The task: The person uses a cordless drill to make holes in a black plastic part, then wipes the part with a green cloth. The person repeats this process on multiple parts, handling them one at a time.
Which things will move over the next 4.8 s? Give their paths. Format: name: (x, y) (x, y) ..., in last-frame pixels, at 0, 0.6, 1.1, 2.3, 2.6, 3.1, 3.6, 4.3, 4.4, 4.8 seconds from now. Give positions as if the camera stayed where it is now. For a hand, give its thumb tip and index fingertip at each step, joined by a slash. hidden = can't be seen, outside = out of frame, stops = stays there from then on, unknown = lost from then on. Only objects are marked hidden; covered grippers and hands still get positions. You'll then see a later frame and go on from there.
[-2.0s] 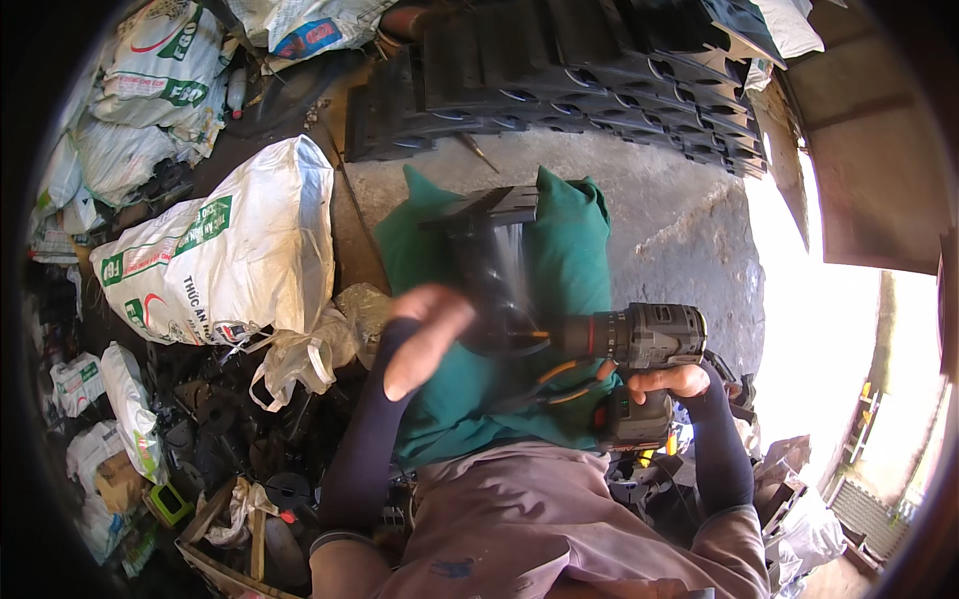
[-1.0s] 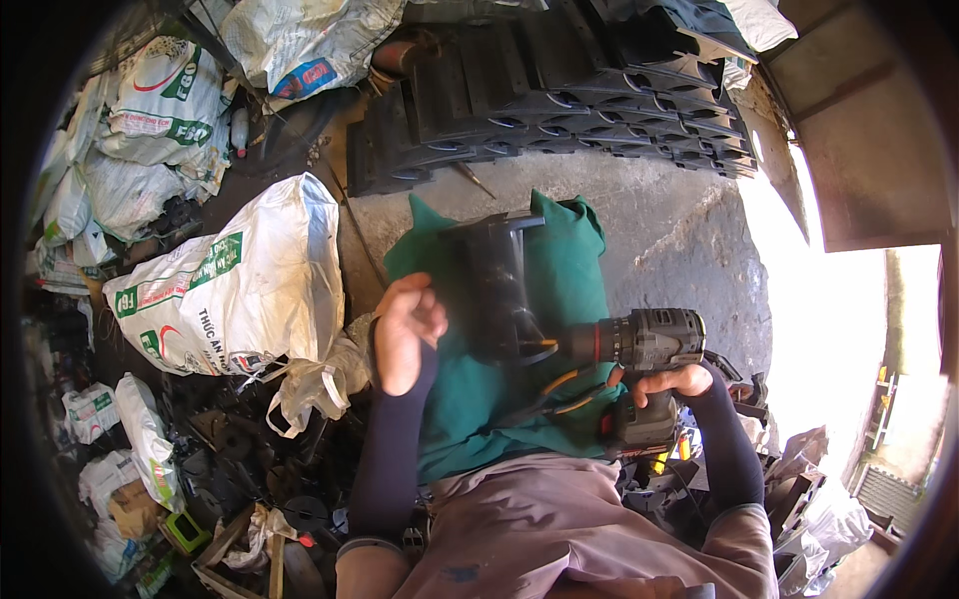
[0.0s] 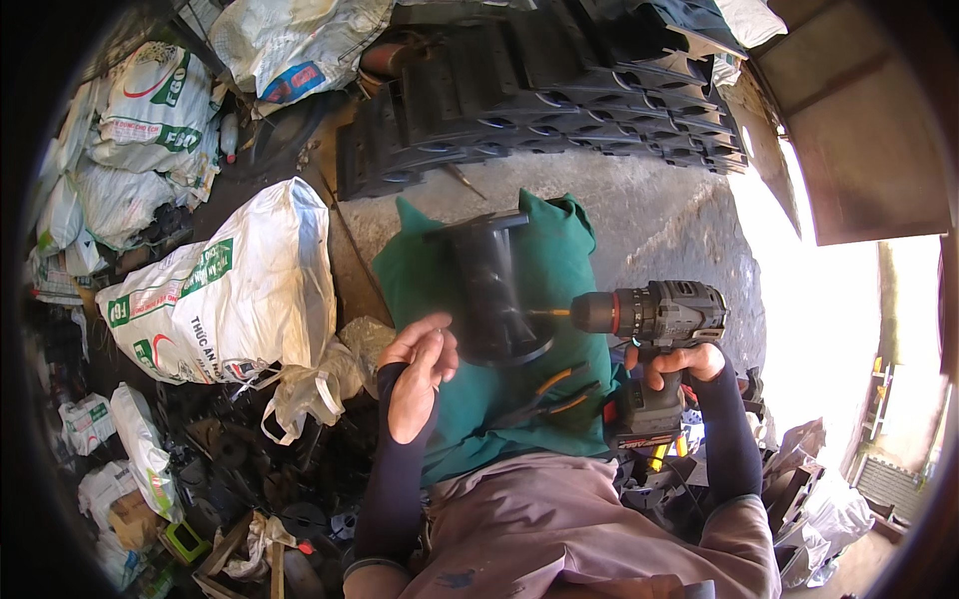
cordless drill: (664, 326) (654, 318) (652, 317) (650, 310) (649, 309) (645, 311) (646, 313) (673, 309) (677, 316) (682, 338)
left hand: (434, 329)/(446, 322) (476, 322)/(472, 315) (480, 328)/(476, 320) (474, 321)/(474, 317) (473, 323)/(472, 317) (388, 272)/(420, 267) (399, 228)/(452, 229) (347, 316)/(348, 300) (348, 323)/(348, 306) (354, 292)/(371, 288)
right hand: (661, 364)/(634, 325) (652, 355)/(624, 319) (652, 354)/(623, 317) (645, 352)/(618, 315) (644, 350)/(620, 315) (641, 350)/(613, 311) (638, 354)/(617, 330) (662, 340)/(654, 333) (667, 345)/(662, 342) (681, 369)/(681, 355)

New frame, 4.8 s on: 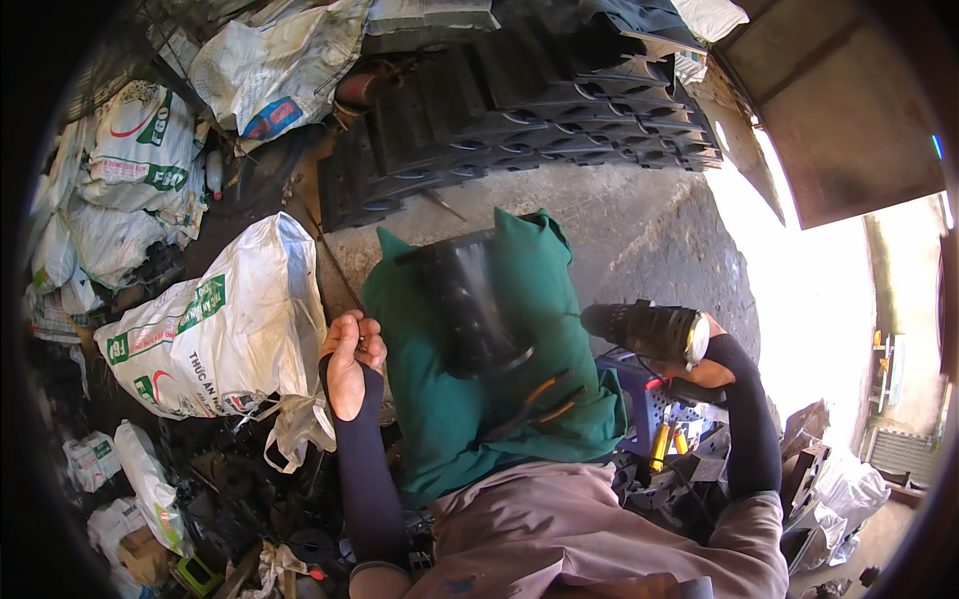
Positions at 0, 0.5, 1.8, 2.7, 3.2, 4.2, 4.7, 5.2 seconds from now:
cordless drill: (662, 337) (670, 315) (627, 288) (618, 278) (615, 279) (635, 312) (658, 327) (630, 338)
black plastic part: (469, 302) (469, 302) (466, 300) (468, 300) (462, 303) (458, 306) (430, 322) (431, 319)
left hand: (341, 319)/(357, 315) (383, 328)/(391, 315) (443, 306)/(436, 305) (438, 305)/(431, 294) (328, 247)/(381, 254) (299, 268)/(378, 283) (354, 337)/(362, 322) (382, 328)/(391, 307)
right hand: (664, 368)/(663, 354) (670, 340)/(654, 331) (627, 333)/(598, 292) (619, 319)/(592, 291) (617, 323)/(585, 294) (621, 352)/(601, 319) (648, 357)/(639, 343) (624, 384)/(610, 364)

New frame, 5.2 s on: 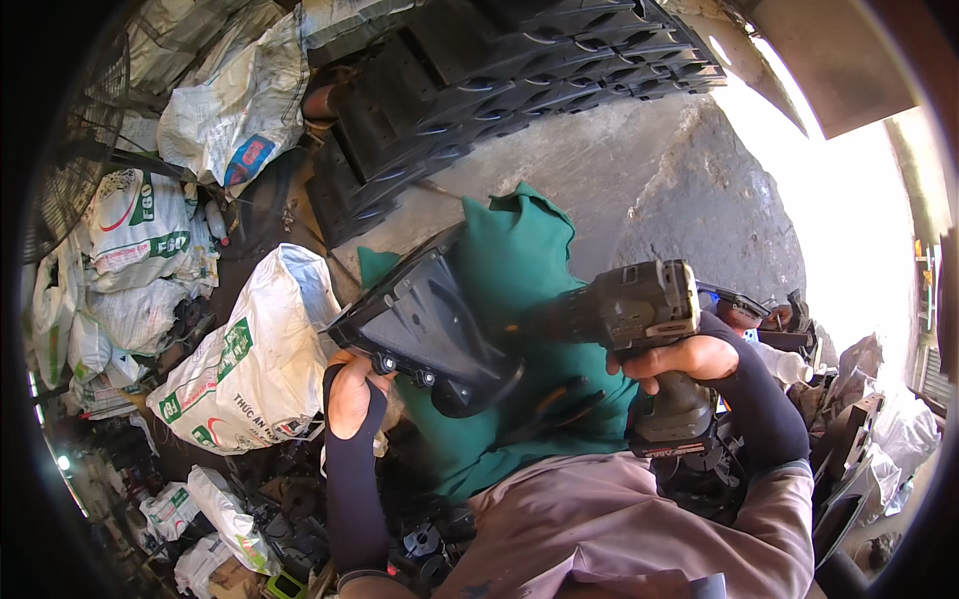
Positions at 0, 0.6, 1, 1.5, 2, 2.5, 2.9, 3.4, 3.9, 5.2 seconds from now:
cordless drill: (637, 317) (607, 335) (606, 341) (597, 344) (599, 346) (594, 347) (600, 345) (609, 341) (606, 325) (612, 306)
black plastic part: (429, 326) (422, 327) (415, 329) (403, 337) (404, 338) (405, 339) (408, 332) (430, 331) (438, 325) (424, 324)
left hand: (374, 353)/(381, 328) (395, 353)/(413, 344) (397, 349)/(417, 339) (386, 338)/(406, 334) (393, 339)/(413, 337) (394, 346)/(414, 346) (409, 349)/(430, 348) (439, 370)/(447, 366) (470, 368)/(467, 352) (389, 357)/(387, 337)
right hand: (634, 373)/(618, 350) (608, 382)/(586, 363) (604, 386)/(589, 375) (598, 389)/(577, 375) (595, 389)/(576, 367) (595, 390)/(581, 379) (592, 398)/(570, 379) (601, 386)/(581, 363) (616, 364)/(587, 341) (608, 345)/(586, 331)

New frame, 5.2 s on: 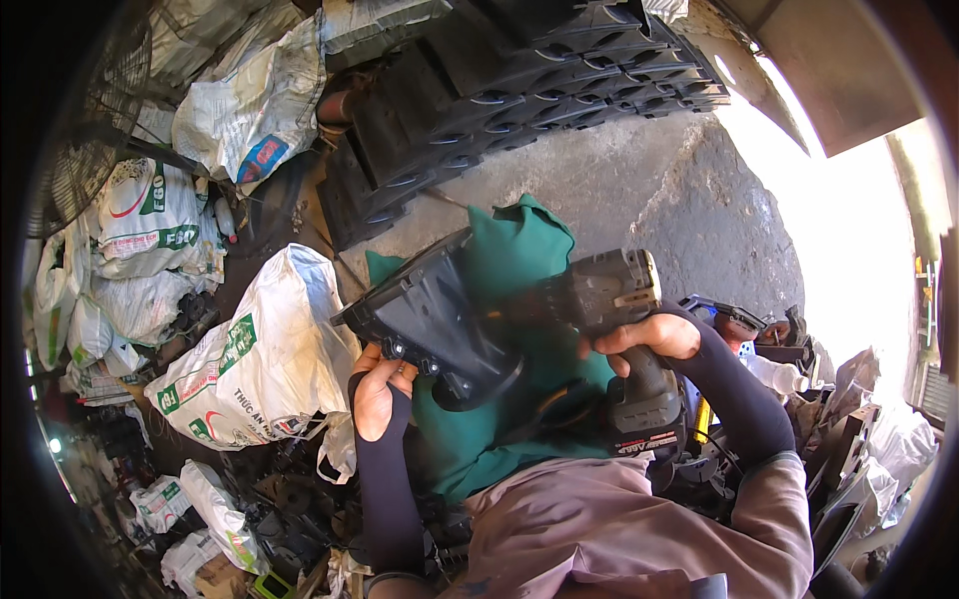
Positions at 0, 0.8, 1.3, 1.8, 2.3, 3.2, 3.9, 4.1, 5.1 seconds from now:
cordless drill: (611, 310) (596, 301) (593, 287) (589, 284) (590, 284) (589, 283) (591, 285) (590, 285) (657, 330)
left hand: (395, 354)/(393, 334) (419, 353)/(423, 330) (420, 350)/(417, 323) (416, 350)/(417, 327) (420, 348)/(415, 313) (434, 356)/(432, 332) (431, 351)/(433, 331) (432, 349)/(435, 330) (375, 369)/(374, 351)
right hand: (607, 347)/(586, 334) (595, 336)/(570, 329) (591, 321)/(571, 321) (591, 318)/(563, 302) (592, 319)/(565, 303) (590, 321)/(564, 303) (590, 327)/(563, 310) (589, 326)/(565, 310) (660, 362)/(649, 338)

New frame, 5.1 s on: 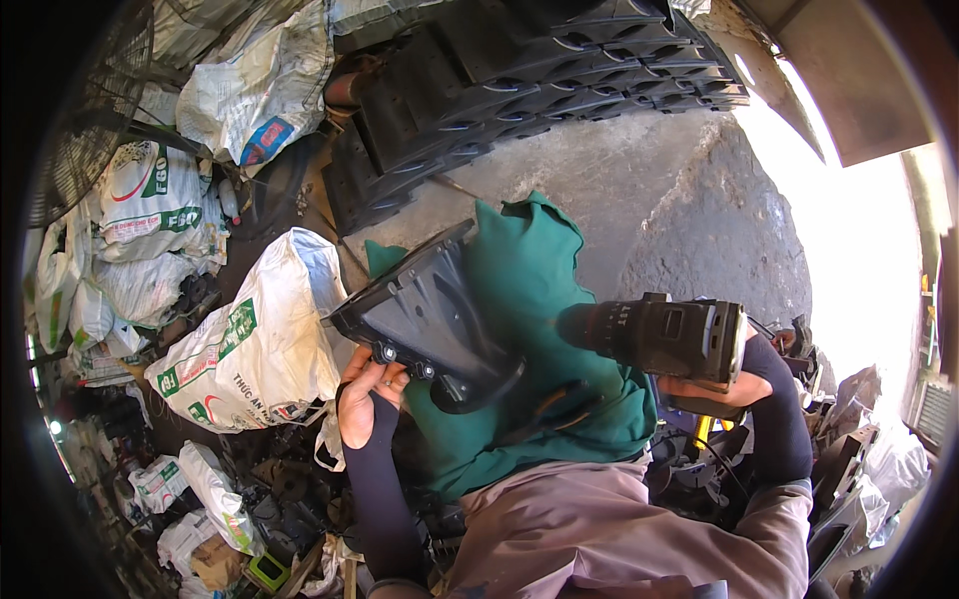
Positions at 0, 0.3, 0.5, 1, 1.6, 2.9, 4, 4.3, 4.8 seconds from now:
cordless drill: (667, 341) (624, 324) (603, 327) (592, 318) (596, 318) (589, 307) (607, 299) stops
black plastic part: (427, 319) (417, 321) (405, 324) (409, 320) (416, 321) (406, 324) (427, 328) (438, 324) (444, 323)
left hand: (374, 364)/(374, 345) (380, 377)/(376, 347) (375, 376)/(365, 346) (378, 367)/(379, 336) (381, 369)/(380, 338) (389, 373)/(392, 339) (409, 365)/(408, 330) (432, 352)/(435, 328) (443, 352)/(443, 322)
right hand: (667, 374)/(658, 349) (612, 382)/(595, 359) (596, 383)/(582, 364) (584, 375)/(569, 358) (594, 369)/(573, 349) (587, 361)/(567, 345) (611, 345)/(577, 328) (614, 347)/(582, 321) (622, 343)/(588, 314)

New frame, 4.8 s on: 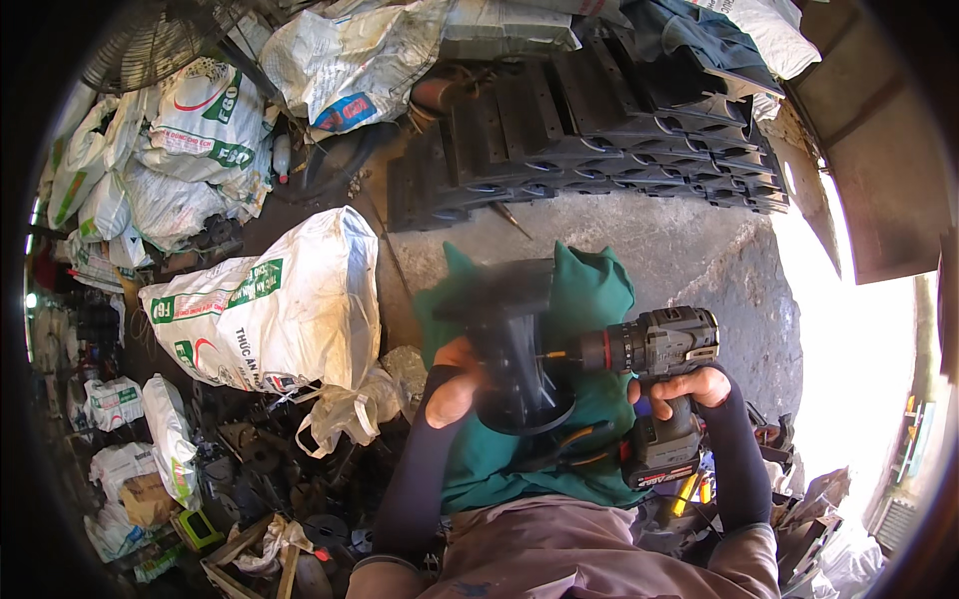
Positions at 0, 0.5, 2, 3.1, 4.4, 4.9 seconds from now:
cordless drill: (656, 355) (657, 355) (655, 383) (690, 361) (707, 380) (697, 362)
black plastic part: (506, 341) (505, 341) (486, 342) (473, 334) (524, 338) (525, 343)
left hand: (498, 368)/(504, 340) (497, 365)/(506, 346) (430, 364)/(459, 338) (366, 270)/(431, 278) (493, 400)/(499, 392) (407, 355)/(412, 334)
right hand: (661, 395)/(634, 365) (659, 393)/(636, 368) (633, 425)/(619, 408) (668, 403)/(658, 378) (692, 423)/(677, 394) (688, 405)/(667, 368)

